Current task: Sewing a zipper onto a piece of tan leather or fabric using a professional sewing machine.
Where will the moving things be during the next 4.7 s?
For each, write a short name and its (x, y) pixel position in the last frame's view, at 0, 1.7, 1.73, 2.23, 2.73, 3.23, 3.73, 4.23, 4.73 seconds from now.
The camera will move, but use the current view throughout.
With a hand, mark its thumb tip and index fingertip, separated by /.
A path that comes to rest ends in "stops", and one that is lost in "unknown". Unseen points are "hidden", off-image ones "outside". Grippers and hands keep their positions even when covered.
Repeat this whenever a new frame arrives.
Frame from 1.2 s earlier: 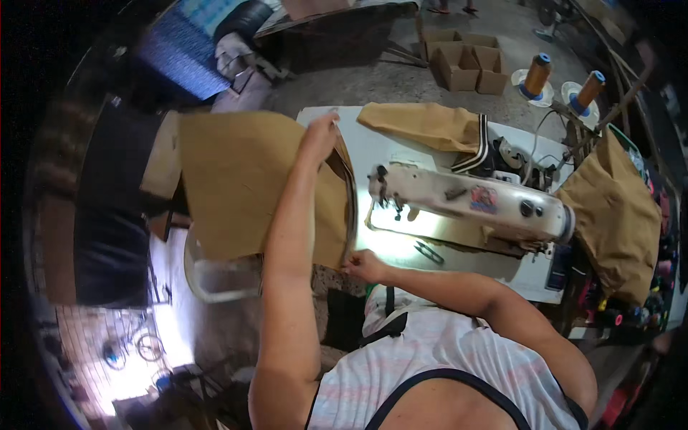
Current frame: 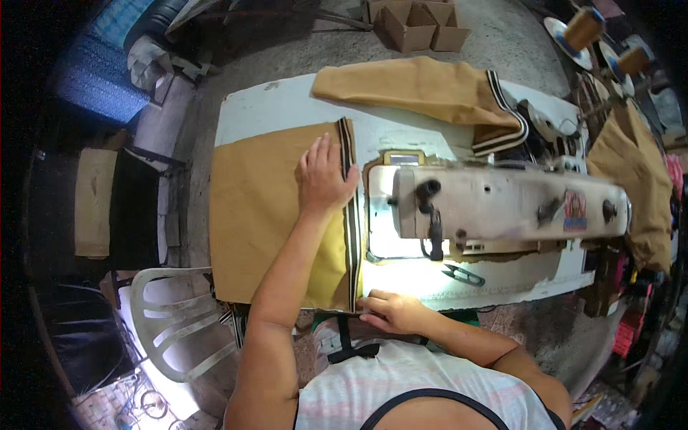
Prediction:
tan fabric panel with striped trim: (282, 215) (288, 239) (289, 241) (284, 251) stops
left hand: (352, 166)/(336, 142) (376, 159)/(365, 138) (376, 162)/(365, 140) (359, 215)/(349, 184) (353, 218)/(344, 189) stops
right hand: (363, 319)/(360, 305) (382, 296)/(380, 284) (384, 289)/(383, 279) (411, 218)/(419, 206) (403, 183)/(411, 174) (413, 186)/(419, 179) (410, 198)/(416, 197) (410, 208)/(413, 201) (428, 169)/(428, 162)

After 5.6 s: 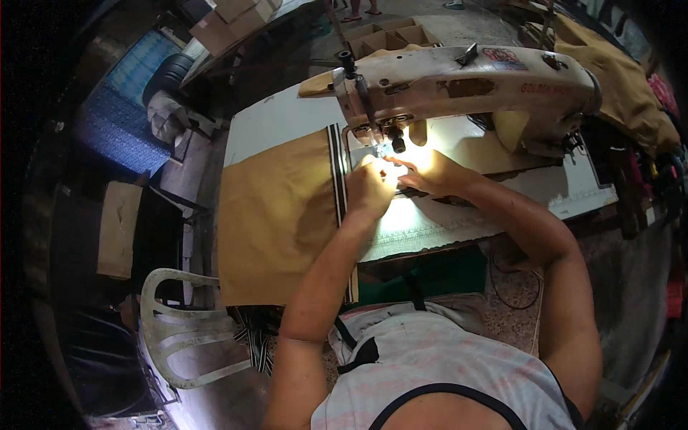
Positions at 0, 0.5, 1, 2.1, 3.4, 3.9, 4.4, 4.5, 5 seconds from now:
tan fabric panel with striped trim: (282, 215) (281, 226) (305, 237) (320, 228) hidden (307, 224) stops
left hand: (388, 172)/(385, 175) (342, 171)/(334, 147) (377, 198)/(366, 170) (384, 202)/(375, 168) unknown
right hand: (400, 181)/(389, 163) (436, 137)/(439, 127) (455, 250)/(448, 226) (590, 208)/(588, 200) (397, 185)/(387, 145) (397, 185)/(387, 141) (398, 183)/(390, 144) (399, 181)/(388, 143) (402, 175)/(387, 141)

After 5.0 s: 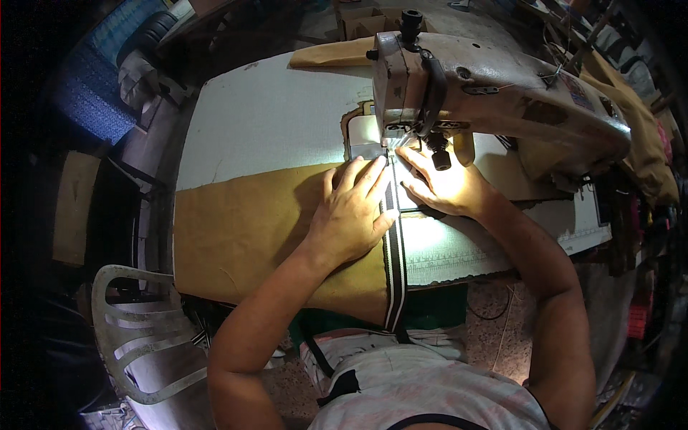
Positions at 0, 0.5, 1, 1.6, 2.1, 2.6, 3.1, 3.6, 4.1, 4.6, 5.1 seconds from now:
tan fabric panel with striped trim: (286, 239) (287, 238) (287, 237) (287, 236) (295, 235) (299, 234) (298, 231) stops
left hand: (390, 213)/(384, 170) (390, 213)/(384, 169) (389, 212)/(384, 169) (389, 211)/(385, 170) (384, 185)/(372, 178) (378, 184)/(367, 180) (387, 208)/(383, 187) (391, 209)/(385, 185) (392, 207)/(388, 183) (389, 221)/(385, 191) (389, 211)/(383, 179)
right hand: (411, 185)/(400, 141) (409, 184)/(402, 147) (411, 182)/(405, 148) (411, 183)/(395, 138) (399, 182)/(398, 152) (393, 181)/(388, 145) (401, 183)/(397, 145) (409, 183)/(402, 152) (408, 183)/(410, 162) (407, 185)/(401, 153) (406, 184)/(404, 154)

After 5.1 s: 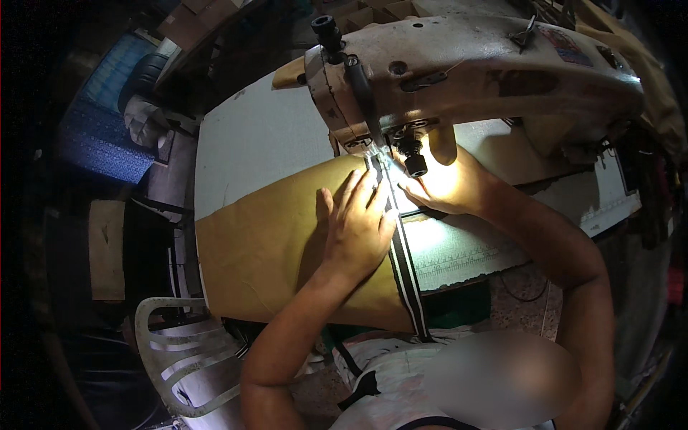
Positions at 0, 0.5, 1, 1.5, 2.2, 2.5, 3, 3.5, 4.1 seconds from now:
tan fabric panel with striped trim: (301, 245) (306, 248) (307, 249) stops
left hand: (392, 215)/(382, 183) (379, 180)/(363, 187) (368, 173)/(358, 180) (366, 168)/(353, 172) (362, 163)/(359, 169) (372, 165)/(364, 172) (366, 166)/(365, 166) (374, 168)/(370, 169) (379, 191)/(380, 179)
right hand: (405, 184)/(397, 154) (408, 314)/(412, 270) (402, 309)/(408, 270) (397, 300)/(396, 268) (394, 301)/(391, 269) (411, 243)/(404, 229) (406, 219)/(387, 195) (410, 218)/(388, 193) (412, 230)/(396, 206)

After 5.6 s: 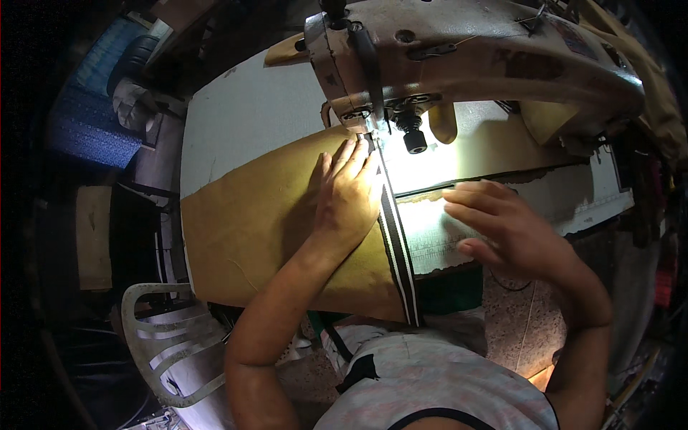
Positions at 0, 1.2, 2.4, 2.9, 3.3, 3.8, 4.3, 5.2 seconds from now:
tan fabric panel with striped trim: (296, 228) (293, 230) (294, 233) (288, 232) (287, 234) (292, 230) (314, 241) (315, 257)
left hand: (376, 176)/(373, 154) (378, 176)/(374, 153) (373, 154)/(360, 128) (368, 143)/(349, 153) (372, 161)/(359, 152) (363, 168)/(361, 135) (354, 188)/(381, 135) (355, 201)/(384, 146)
right hand: (460, 247)/(451, 204) (641, 96)/(637, 81) (650, 131)/(651, 121) (410, 265)/(412, 234) (520, 201)/(538, 170) (633, 100)/(634, 84) (570, 209)/(580, 186) (586, 256)/(598, 236)

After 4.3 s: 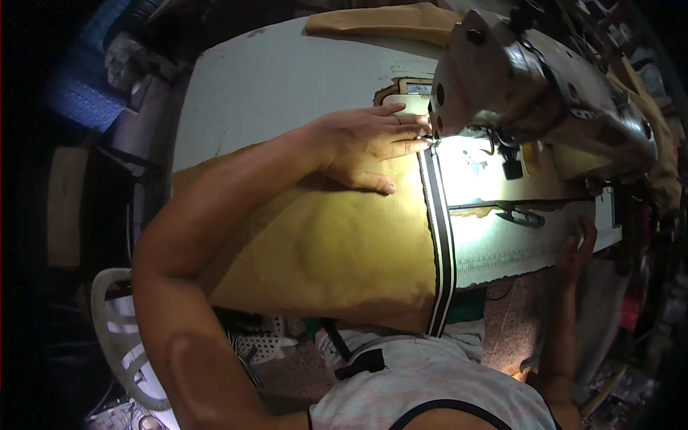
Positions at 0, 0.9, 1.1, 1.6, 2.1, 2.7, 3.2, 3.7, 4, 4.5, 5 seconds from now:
tan fabric panel with striped trim: (323, 236) (329, 257) (328, 256) (321, 250) (312, 217) stops
left hand: (391, 188)/(428, 139) (400, 204)/(434, 152) (404, 204)/(434, 157) (387, 202)/(426, 151) (326, 225)/(305, 165) (198, 240)/(172, 234) (250, 317)/(245, 319) (224, 332)/(217, 332) (237, 309)/(229, 310) (222, 317)/(212, 322) (233, 332)/(224, 331)
right hand: (573, 237)/(583, 217) (576, 277)/(587, 261) (577, 283)/(589, 267) (567, 263)/(580, 245) (552, 238)/(565, 222) (465, 279)/(460, 261) (531, 250)/(526, 232) (513, 212)/(510, 197) (488, 226)/(488, 214) (518, 229)/(516, 216) (511, 210)/(511, 196)

